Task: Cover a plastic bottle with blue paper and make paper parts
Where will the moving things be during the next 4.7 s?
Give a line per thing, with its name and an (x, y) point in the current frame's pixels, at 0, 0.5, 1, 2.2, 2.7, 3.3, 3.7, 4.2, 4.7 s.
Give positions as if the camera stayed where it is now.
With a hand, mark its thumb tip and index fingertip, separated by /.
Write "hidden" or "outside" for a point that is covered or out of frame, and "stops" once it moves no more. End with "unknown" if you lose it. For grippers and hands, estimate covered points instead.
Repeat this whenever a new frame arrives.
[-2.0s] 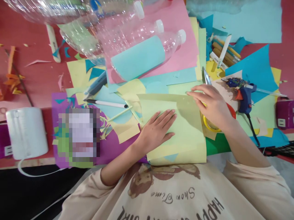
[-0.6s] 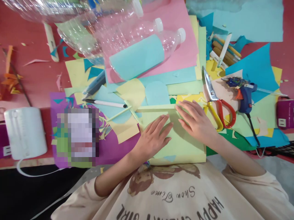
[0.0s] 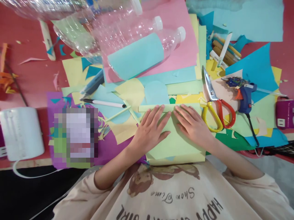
left hand: (169, 130)/(170, 113) (172, 133)/(171, 114) (169, 131)/(170, 114) (172, 130)/(169, 112) (171, 128)/(169, 112) (171, 129)/(170, 110) (171, 129)/(170, 110) (163, 124)/(163, 110) (148, 124)/(150, 111)
right hand: (179, 124)/(172, 113) (179, 124)/(173, 110) (178, 126)/(172, 111) (177, 125)/(176, 112) (177, 124)/(175, 113) (181, 119)/(172, 112) (177, 118)/(172, 118) (185, 118)/(181, 119) (199, 118)/(195, 118)

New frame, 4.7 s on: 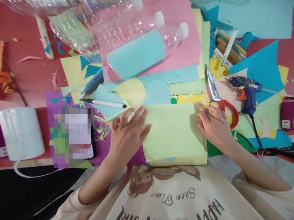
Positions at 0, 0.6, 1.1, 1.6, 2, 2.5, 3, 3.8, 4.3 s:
light green paper sheet: (174, 131) (174, 133) (174, 136) (162, 62) (171, 67) (150, 48) (147, 46) (154, 53) (154, 52)
red and yellow handled scissors: (216, 100) (216, 100) (216, 100) (217, 101) (216, 100) (239, 109) (225, 119) (203, 134) (201, 133)
left hand: (149, 125)/(150, 111) (142, 115)/(144, 114) (158, 117)/(160, 108) (132, 86)/(140, 86) (154, 95)/(156, 88) (153, 96)/(149, 86) (150, 93)/(144, 84) (154, 98)/(150, 88) (153, 98)/(150, 88)
right hand: (201, 118)/(197, 119) (197, 112)/(194, 105) (202, 109)/(193, 103) (222, 114)/(228, 100) (211, 112)/(222, 97) (242, 122)/(224, 110) unknown

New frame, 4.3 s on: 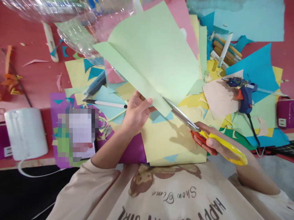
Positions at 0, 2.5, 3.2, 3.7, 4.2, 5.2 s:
light green paper sheet: (154, 55) (160, 66) (161, 65) (163, 72) (162, 75) (169, 78)
left hand: (153, 97)/(150, 89) (161, 106)/(156, 99) (160, 106)/(155, 96) (166, 112)/(160, 103) (169, 118)/(165, 114) (157, 102)/(158, 104)
right hand: (203, 140)/(195, 138) (206, 143)/(194, 139) (200, 145)/(189, 134) unknown

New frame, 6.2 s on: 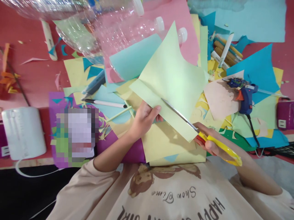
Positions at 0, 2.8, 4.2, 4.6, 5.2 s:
light green paper sheet: (171, 82) (192, 68) (185, 90) stops
left hand: (163, 105)/(157, 108) (154, 94)/(157, 102) (158, 99)/(157, 98) (166, 105)/(157, 102) (165, 106)/(156, 103)

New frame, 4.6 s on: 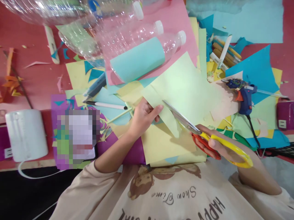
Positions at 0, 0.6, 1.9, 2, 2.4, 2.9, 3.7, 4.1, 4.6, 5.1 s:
light green paper sheet: (185, 91) (184, 92) (185, 95) (185, 94) (187, 95) (188, 96) stops
left hand: (165, 106)/(157, 103) (164, 107)/(156, 105) (156, 102)/(155, 97) (156, 103)/(155, 96) (161, 106)/(160, 96) (163, 108)/(162, 95) (163, 106)/(158, 91) (156, 100)/(153, 110) (158, 102)/(155, 113) (158, 102)/(156, 113)

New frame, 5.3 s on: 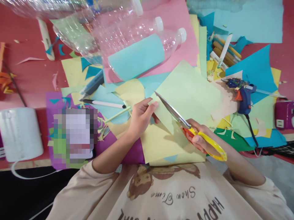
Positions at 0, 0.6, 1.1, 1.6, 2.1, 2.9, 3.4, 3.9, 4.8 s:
red and yellow handled scissors: (190, 128) (202, 99) (194, 87) stops
light green paper strip: (163, 117) (174, 129) (174, 128) (174, 114) (187, 96) (181, 104) (178, 104) (177, 103) (179, 107)
left hand: (158, 102)/(155, 111) (168, 109)/(160, 111) (166, 109)/(162, 109) (161, 91)/(157, 95) (166, 108)/(170, 101) (167, 103)/(167, 100) (167, 104)/(166, 98) (163, 102)/(163, 97) (164, 106)/(163, 101)
right hand: (191, 138)/(184, 133) (197, 109)/(202, 99) (196, 94)/(198, 89) (168, 122)/(179, 123) (179, 96)/(178, 97) (170, 107)/(173, 108) (170, 104)/(174, 107) (176, 101)/(173, 98) (173, 107)/(178, 109)

